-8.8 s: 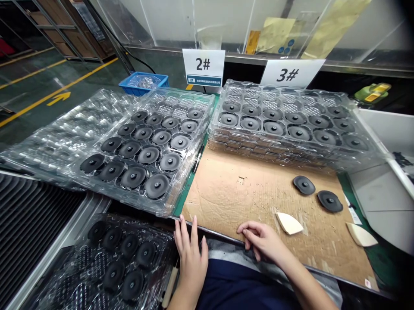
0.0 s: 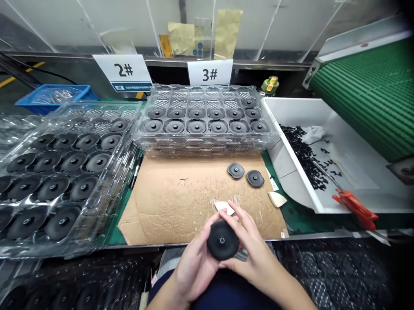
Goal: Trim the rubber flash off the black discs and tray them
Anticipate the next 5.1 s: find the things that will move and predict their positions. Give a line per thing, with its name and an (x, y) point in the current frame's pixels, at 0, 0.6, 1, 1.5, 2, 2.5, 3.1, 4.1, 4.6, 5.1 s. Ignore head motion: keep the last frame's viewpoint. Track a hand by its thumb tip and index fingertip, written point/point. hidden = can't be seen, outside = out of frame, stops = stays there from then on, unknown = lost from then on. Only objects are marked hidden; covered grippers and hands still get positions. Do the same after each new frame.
black rubber disc: (223, 240) (224, 253) (199, 252) (152, 271) (151, 256) (173, 252) (238, 265) (206, 259) (191, 256) (188, 256)
white wedge-shaped sponge: (224, 208) (224, 208) (224, 208) (224, 208) (220, 210) (223, 218) (213, 242) (203, 240) (214, 234) (170, 266)
left hand: (210, 224)/(223, 210) (204, 235)/(218, 226) (197, 238)/(205, 230) (164, 236)/(178, 249) (159, 252)/(174, 226) (170, 249)/(177, 221) (223, 253)/(215, 223) unknown
right hand: (220, 262)/(222, 214) (220, 268)/(223, 227) (207, 268)/(208, 228) (174, 296)/(172, 240) (207, 232)/(209, 205) (218, 225)/(214, 217) (230, 265)/(215, 247) (215, 270)/(197, 261) (220, 232)/(211, 224) (179, 286)/(163, 283)

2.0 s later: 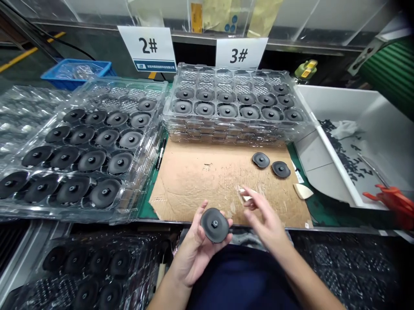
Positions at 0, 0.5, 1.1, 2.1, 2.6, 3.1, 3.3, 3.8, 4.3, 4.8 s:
black rubber disc: (214, 225) (244, 222) (319, 238) (280, 230) (263, 227) (254, 227) (260, 245) (277, 242) (291, 252) (297, 264)
white wedge-shaped sponge: (246, 196) (246, 205) (253, 222) (246, 219) (238, 218) (215, 239) (233, 210) (260, 209) (235, 254) (256, 208)
left hand: (202, 225)/(208, 205) (215, 224)/(211, 201) (271, 231)/(252, 205) unknown
right hand: (242, 214)/(241, 188) (247, 209)/(242, 201) (289, 241)/(272, 224) (284, 242)/(259, 233) (252, 215)/(242, 207) (246, 253)/(227, 250) (264, 220)/(242, 218) (276, 218)/(267, 200) (276, 274)/(254, 256) (283, 218)/(268, 206)

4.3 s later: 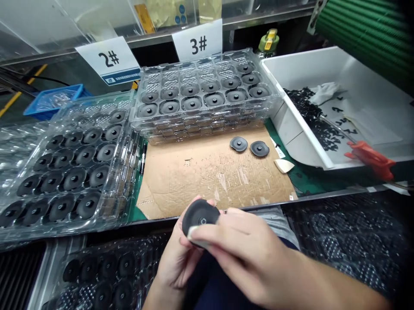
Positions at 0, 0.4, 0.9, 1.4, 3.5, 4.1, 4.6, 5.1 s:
black rubber disc: (201, 221) (209, 231) (218, 229) (207, 219) (206, 223) (204, 225) (202, 225) (206, 217)
white wedge-shaped sponge: (199, 235) (227, 190) (247, 197) (215, 209) (222, 203) (185, 237) (226, 184) (231, 190)
left hand: (201, 226)/(201, 199) (193, 239)/(210, 204) (199, 233)/(220, 206) (202, 229)/(203, 199) (186, 232)/(205, 204) (201, 227)/(206, 220) (193, 232)/(200, 200) (192, 229)/(201, 199)
right hand: (214, 244)/(191, 232) (235, 194)/(221, 186) (251, 209)/(238, 193) (225, 238)/(210, 214) (235, 200)/(224, 194) (213, 237)/(188, 235) (235, 190)/(219, 184) (234, 196)/(223, 180)

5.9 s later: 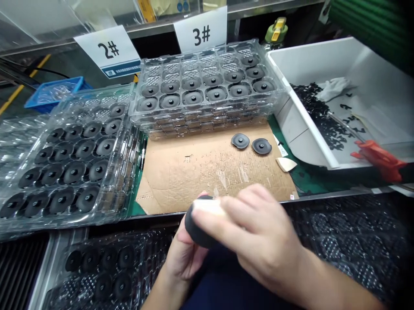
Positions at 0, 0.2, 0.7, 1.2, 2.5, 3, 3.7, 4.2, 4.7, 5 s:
black rubber disc: (204, 224) (203, 226) (209, 223) (207, 213) (201, 214) (208, 218) (202, 221) (187, 212) (194, 215) (192, 229)
white wedge-shaped sponge: (208, 208) (222, 181) (247, 194) (224, 187) (201, 233) (221, 209) (219, 174) stops
right hand: (226, 219)/(202, 211) (232, 188)/(216, 180) (251, 205)/(237, 188) (231, 190)/(220, 181) (211, 240)/(192, 226) (231, 224)/(211, 210) (222, 170)/(215, 165) (228, 191)/(218, 190) (214, 200)/(204, 201) (199, 234)/(198, 231)

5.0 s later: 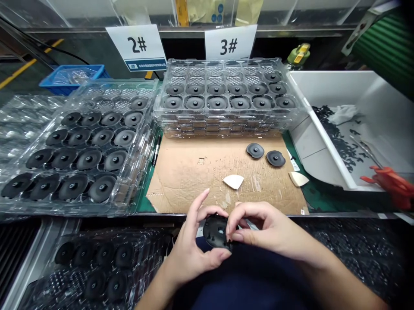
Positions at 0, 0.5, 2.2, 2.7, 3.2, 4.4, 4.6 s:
black rubber disc: (219, 232) (229, 238) (117, 100) stops
black rubber disc: hidden hidden hidden hidden outside (338, 159) (310, 177)
left hand: (228, 252)/(206, 192) (242, 264)/(225, 199) (112, 96)/(104, 90) unknown
right hand: (231, 238)/(228, 235) (245, 248)/(245, 243) (211, 159)/(203, 162) (215, 156)/(207, 159) (212, 163)/(211, 159) unknown

